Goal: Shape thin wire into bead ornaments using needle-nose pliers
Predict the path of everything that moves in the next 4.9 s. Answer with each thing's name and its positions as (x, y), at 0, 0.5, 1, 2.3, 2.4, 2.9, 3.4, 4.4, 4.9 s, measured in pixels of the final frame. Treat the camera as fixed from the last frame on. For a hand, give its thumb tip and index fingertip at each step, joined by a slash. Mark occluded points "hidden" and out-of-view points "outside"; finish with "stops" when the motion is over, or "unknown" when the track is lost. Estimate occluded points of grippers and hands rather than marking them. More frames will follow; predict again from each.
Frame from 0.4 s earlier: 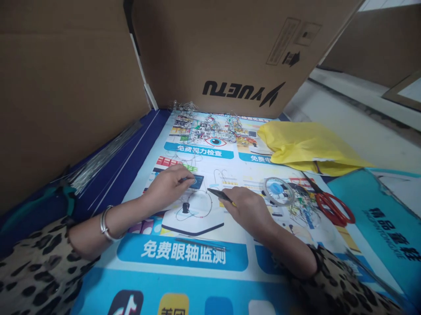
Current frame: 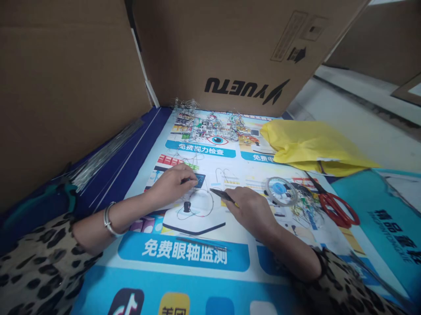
needle-nose pliers: (226, 196) (226, 195) (228, 193) (229, 197) (229, 195) (230, 194) (214, 211) stops
thin wire loop with beads: (199, 203) (200, 204) (200, 203) (197, 211) (197, 210) (199, 207) (193, 216) stops
right hand: (226, 200)/(225, 195) (226, 198)/(224, 194) (227, 196)/(225, 193) (232, 202)/(233, 201) (232, 200)/(231, 197) (225, 199)/(228, 195) (203, 222)/(212, 212) (203, 223)/(212, 214) (207, 222)/(215, 213)

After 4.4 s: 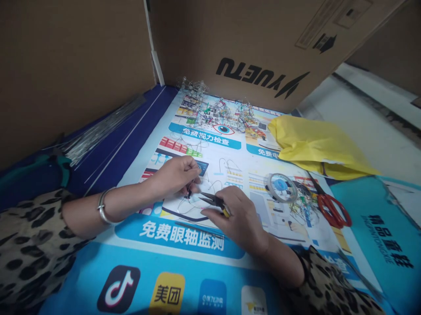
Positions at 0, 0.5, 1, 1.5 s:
needle-nose pliers: (216, 201) (219, 201) (231, 190) (232, 197)
left hand: (202, 170)/(198, 174) (202, 172)/(198, 175) (205, 180)/(201, 184) (208, 180)/(203, 183)
right hand: (204, 210)/(214, 203) (208, 209)/(216, 202) (223, 196)/(228, 193) (230, 203)/(227, 198)

